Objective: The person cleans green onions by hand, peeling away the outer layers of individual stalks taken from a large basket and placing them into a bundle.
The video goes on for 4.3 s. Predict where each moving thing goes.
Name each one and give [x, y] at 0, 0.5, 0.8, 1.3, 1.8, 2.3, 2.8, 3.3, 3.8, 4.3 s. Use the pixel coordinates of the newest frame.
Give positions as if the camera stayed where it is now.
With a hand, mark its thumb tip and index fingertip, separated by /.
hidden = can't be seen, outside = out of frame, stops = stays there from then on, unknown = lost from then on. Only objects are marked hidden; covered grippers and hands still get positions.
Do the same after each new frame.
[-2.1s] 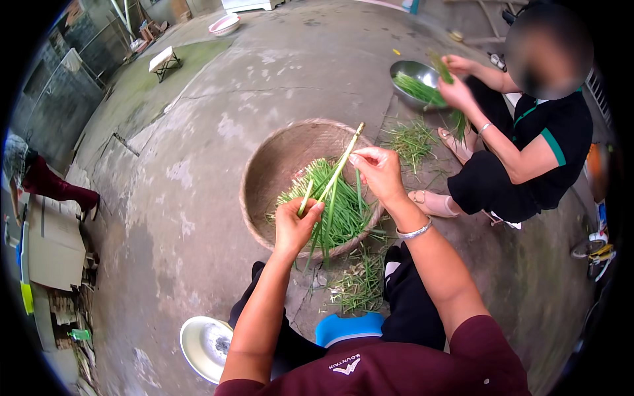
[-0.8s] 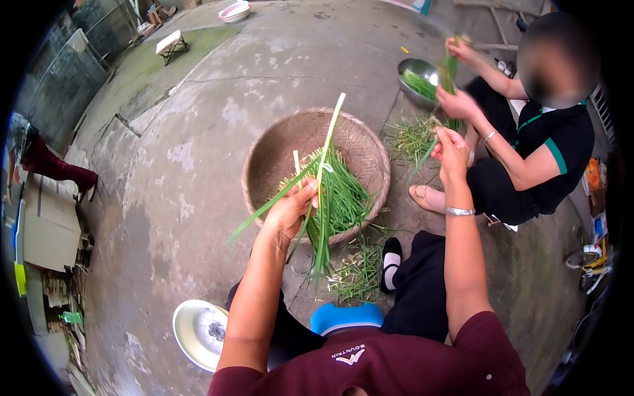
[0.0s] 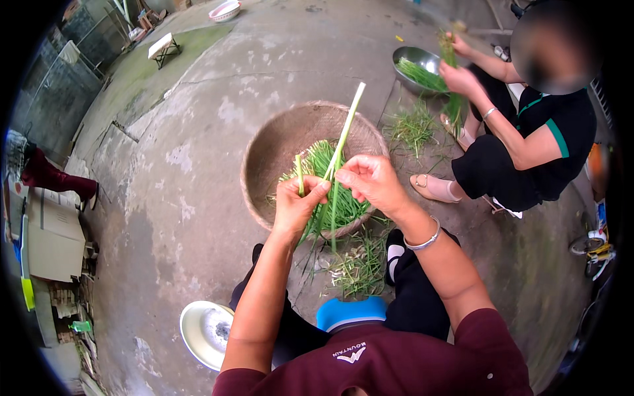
bunch of green onions: [302, 195] [305, 196] [308, 197] [302, 196] [285, 191] [305, 194] [290, 194] [334, 236] [328, 204] [313, 200]
thick green onion stalk: [331, 170] [333, 168] [338, 171] [340, 170] [342, 173] [352, 180] [395, 168] [399, 188] [358, 188] [353, 178]
left hand: [329, 185]/[327, 189] [331, 185]/[329, 189] [331, 185]/[333, 191] [323, 184]/[324, 190] [299, 179]/[296, 188] [329, 182]/[327, 186] [304, 189]/[301, 194] [354, 242]/[354, 241] [354, 194]/[350, 191] [341, 189]/[336, 192]
right hand: [339, 174]/[342, 180] [335, 166]/[335, 150] [336, 173]/[333, 170] [337, 173]/[341, 178] [346, 187]/[344, 194] [354, 189]/[360, 197] [394, 177]/[396, 190] [396, 168]/[383, 169] [358, 178]/[352, 181] [354, 172]/[352, 179]

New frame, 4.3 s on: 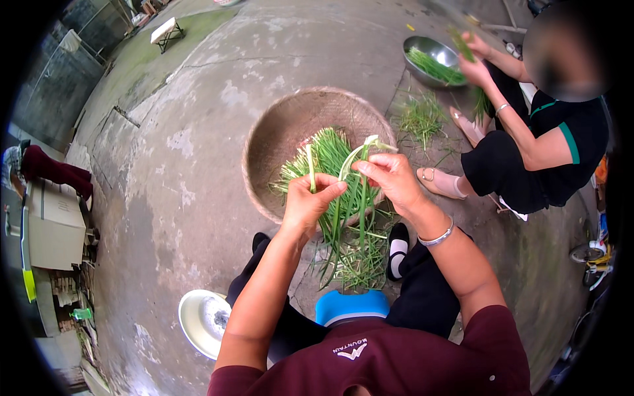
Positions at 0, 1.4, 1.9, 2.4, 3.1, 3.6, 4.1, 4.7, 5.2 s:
bunch of green onions: [315, 195] [249, 196] [276, 209] [301, 229] [296, 222] [220, 228] [195, 210] [209, 198] [213, 208]
thick green onion stalk: [359, 173] [390, 199] hidden hidden hidden hidden hidden hidden hidden
left hand: [345, 184]/[340, 186] [235, 154]/[246, 152] [288, 180]/[305, 180] [322, 202]/[333, 211] [324, 198]/[327, 214] [226, 186]/[232, 182] [192, 191]/[213, 191] [194, 176]/[211, 169] [203, 178]/[215, 172]
right hand: [359, 167]/[357, 174] [385, 187]/[390, 194] [352, 200]/[344, 195] [347, 174]/[342, 169] [362, 154]/[359, 159] [328, 261]/[326, 249] [304, 257]/[312, 247] [333, 220]/[333, 216] [307, 208]/[314, 199]

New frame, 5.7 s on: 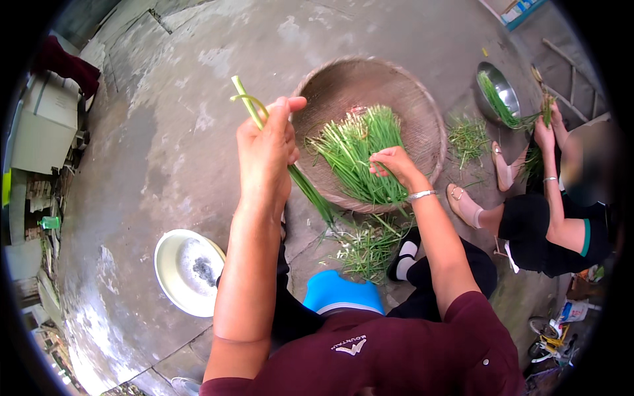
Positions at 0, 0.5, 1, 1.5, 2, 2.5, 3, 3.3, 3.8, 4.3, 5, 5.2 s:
bunch of green onions: [282, 153] [341, 165] [376, 170] [376, 175] [376, 174] [371, 172] [368, 170] [351, 158] [370, 177] [380, 174] stops
slender green onion stalk: [371, 165] [421, 129] [412, 146] [413, 153] [414, 151] [409, 156] [407, 150] [388, 131] [411, 163] [418, 163] [407, 166] [407, 166]
left hand: [284, 100]/[301, 107] [362, 117]/[366, 124] [410, 144]/[404, 138] [409, 155]/[402, 147] [404, 150]/[404, 147] [396, 155]/[397, 155] [393, 150]/[395, 150] [374, 131]/[376, 131] [397, 156]/[398, 156] [414, 175]/[410, 166] [409, 164]/[406, 166] [409, 164]/[407, 168]
right hand: [373, 155]/[372, 161] [434, 130]/[426, 135] [420, 176]/[414, 179] [411, 182]/[413, 183] [452, 145]/[451, 143] [465, 137]/[462, 136] [492, 136]/[486, 136] [453, 167]/[454, 173] [434, 168]/[432, 169] [417, 170]/[414, 174] [436, 150]/[436, 152] [438, 148]/[438, 149]

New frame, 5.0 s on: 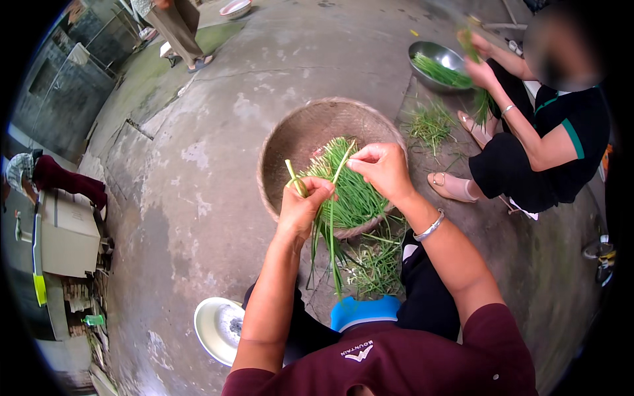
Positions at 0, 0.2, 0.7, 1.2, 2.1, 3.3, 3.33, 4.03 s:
slender green onion stalk: [332, 188] [333, 188] [334, 190] [331, 189] [324, 181] [334, 187] [335, 187] [324, 177]
left hand: [331, 186]/[331, 189] [332, 186]/[332, 189] [335, 188]/[334, 193] [331, 187]/[329, 191] [326, 185]/[319, 183] [337, 193]/[330, 188] [337, 192]/[330, 188] [327, 187]/[327, 181]
right hand: [352, 163]/[355, 164] [354, 160]/[356, 160] [373, 139]/[373, 140] [389, 130]/[389, 131] [349, 195]/[349, 194] [360, 156]/[359, 163] [362, 154]/[361, 161] [394, 169]/[396, 174]

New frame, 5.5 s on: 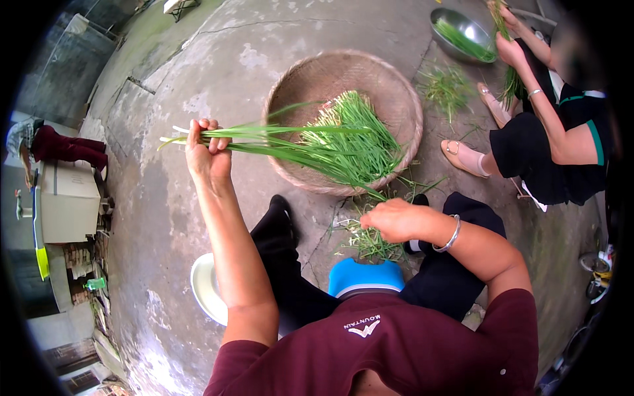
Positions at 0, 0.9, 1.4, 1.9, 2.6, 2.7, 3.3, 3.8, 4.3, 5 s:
bunch of green onions: [258, 142] [263, 146] [263, 148] [236, 153] [223, 159] [219, 162] [217, 161] [213, 165] [215, 163] [221, 165]
left hand: [192, 121]/[202, 125] [183, 128]/[190, 132] [190, 124]/[201, 131] [170, 138]/[186, 133] [194, 127]/[215, 123] [194, 128]/[215, 127] [196, 130]/[217, 129] [197, 133]/[217, 132] [200, 135]/[220, 135] [204, 129]/[220, 131]
right hand: [381, 232]/[374, 228] [374, 148]/[375, 139] [368, 162]/[371, 163] [379, 201]/[380, 202] [345, 173]/[343, 170] [338, 171]/[338, 166] [335, 169]/[343, 162] [334, 175]/[337, 165] [331, 180]/[331, 177] [324, 141]/[326, 139]

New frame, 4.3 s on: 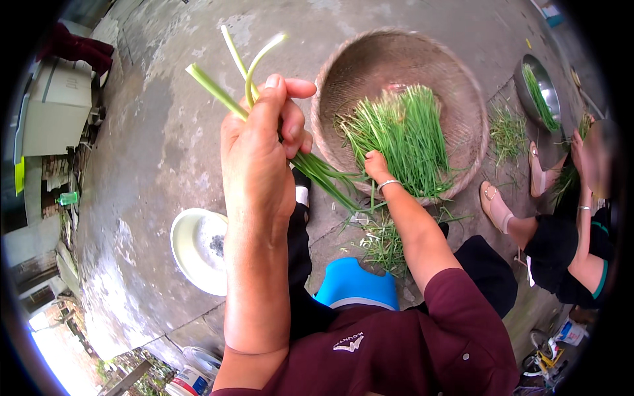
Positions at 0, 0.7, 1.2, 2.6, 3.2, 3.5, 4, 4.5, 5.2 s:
bunch of green onions: [282, 144] [286, 146] [362, 155] [415, 184] [402, 170] [404, 182] [399, 192] [398, 197] [391, 186]
long green onion stalk: hidden [389, 132] [463, 148] [464, 172] [457, 162] [459, 169] [449, 190] [450, 173] [422, 184]
left hand: [270, 82]/[305, 96] [279, 74]/[304, 87] [406, 104]/[396, 102] [457, 146]/[450, 149] [436, 144]/[432, 155] [441, 167]/[430, 175] [440, 185]/[423, 186] [437, 187]/[424, 192] [431, 157]/[429, 164]
right hand: [361, 166]/[362, 163] [390, 135]/[391, 133] [468, 143]/[466, 144] [474, 196]/[471, 198] [485, 182]/[483, 181] [498, 180]/[495, 179] [463, 201]/[459, 194] [472, 176]/[473, 182] [436, 239]/[444, 240]

